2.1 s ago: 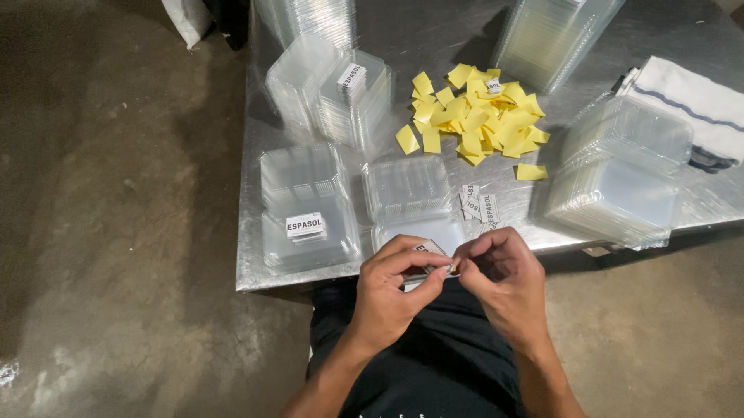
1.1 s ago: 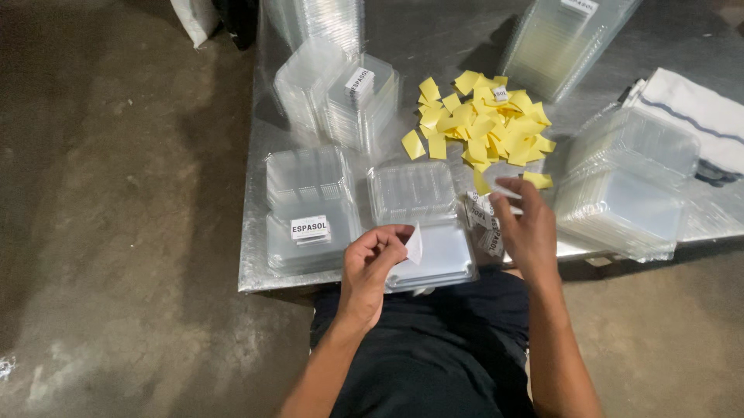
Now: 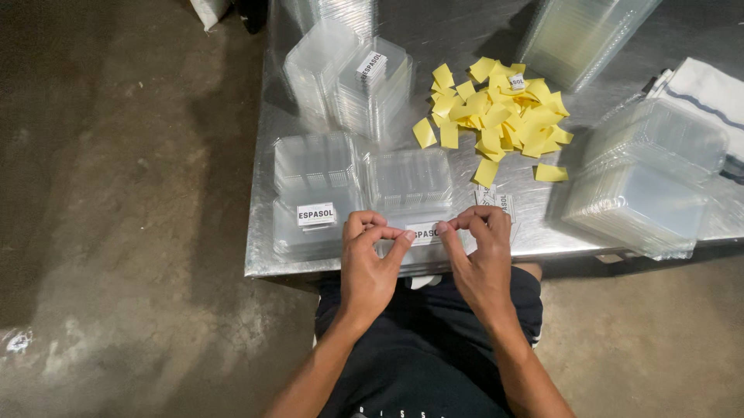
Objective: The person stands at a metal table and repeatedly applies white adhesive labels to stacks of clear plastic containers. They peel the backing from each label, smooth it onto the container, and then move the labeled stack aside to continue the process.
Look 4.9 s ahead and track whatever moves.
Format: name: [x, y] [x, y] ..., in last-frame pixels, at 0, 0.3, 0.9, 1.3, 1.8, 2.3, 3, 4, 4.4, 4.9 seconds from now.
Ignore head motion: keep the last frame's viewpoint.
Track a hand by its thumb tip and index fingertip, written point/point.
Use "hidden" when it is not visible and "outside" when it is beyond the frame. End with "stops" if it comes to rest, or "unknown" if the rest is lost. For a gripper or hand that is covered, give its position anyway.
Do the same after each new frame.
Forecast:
white ESPASOL label: [423, 233] [418, 234] [418, 236] [418, 236] [428, 239] [432, 245] [316, 197] [309, 210] stops
clear plastic clamshell container: [412, 209] [412, 209] [412, 209] [412, 209] [423, 210] [430, 204] [311, 159] [316, 186] stops
white ESPASOL label: hidden hidden hidden hidden hidden hidden [510, 236] [472, 227] [464, 227] [451, 243]
left hand: [412, 235]/[404, 237] [408, 236]/[397, 241] [411, 237]/[397, 243] [408, 238]/[393, 225] [413, 239]/[376, 219] [415, 243]/[373, 212] [282, 196]/[259, 173] [463, 243]/[452, 223] [459, 240]/[455, 226] [465, 260]/[467, 250]
right hand: [440, 227]/[450, 227] [431, 229]/[442, 229] [430, 230]/[443, 228] [443, 221]/[464, 212] [457, 228]/[472, 220] [465, 231]/[478, 220] [518, 225]/[527, 218] [493, 225]/[497, 221] [493, 235]/[494, 228] [477, 254]/[487, 244]

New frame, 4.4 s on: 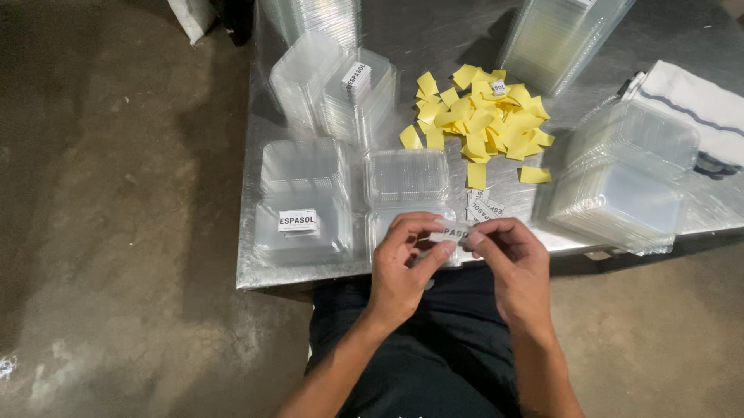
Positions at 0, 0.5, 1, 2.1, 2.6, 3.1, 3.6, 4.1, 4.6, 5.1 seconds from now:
white ESPASOL label: [450, 233] [437, 249] [434, 268] [435, 246] [411, 235] stops
yellow label backing paper: hidden hidden hidden [455, 255] [475, 175] stops
left hand: [445, 246]/[440, 232] [450, 265]/[452, 256] [448, 276]/[450, 266] [431, 268]/[430, 264] [407, 242]/[397, 227] [409, 242]/[397, 231] [400, 239]/[392, 241] [402, 236]/[393, 239] [403, 236]/[388, 234] [404, 237]/[370, 226]
right hand: [478, 241]/[479, 233] [463, 259]/[472, 249] [461, 268]/[481, 258] [472, 249]/[488, 243] [442, 246]/[448, 234] [438, 240]/[442, 236] [429, 233]/[438, 231] [428, 230]/[437, 229] [426, 231]/[444, 227] [442, 224]/[462, 214]

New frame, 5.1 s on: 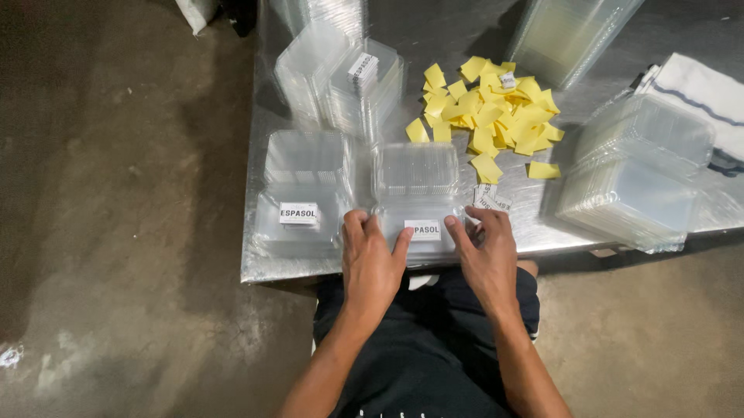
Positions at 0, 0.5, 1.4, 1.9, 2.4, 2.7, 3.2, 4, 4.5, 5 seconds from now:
white ESPASOL label: [422, 230] [429, 235] [423, 240] [396, 285] [286, 203] [285, 206] [301, 207] stops
clear plastic clamshell container: [417, 202] [424, 204] [433, 204] [419, 224] [290, 175] [304, 184] [311, 186] stops
short stack of clear clamshell containers: [417, 204] [422, 207] [433, 212] [437, 182] [419, 181] [417, 187] [406, 202] [420, 212] stops
white ESPASOL label: hidden hidden hidden hidden hidden hidden hidden [484, 212] [458, 254] [434, 240]
left hand: [411, 231]/[377, 220] [411, 236]/[379, 218] [409, 236]/[376, 212] [347, 259]/[335, 210] [261, 195]/[244, 172] [273, 199]/[265, 181] [294, 201]/[286, 182] [448, 256]/[444, 225] [453, 268]/[456, 259] [437, 252]/[436, 243]
right hand: [450, 218]/[470, 209] [459, 222]/[477, 212] [489, 217]/[489, 214] [500, 199]/[504, 183] [464, 179]/[463, 173] [446, 206]/[454, 183] [446, 230]/[448, 204] [494, 221]/[499, 220] [465, 235]/[467, 224] [454, 255]/[464, 243]

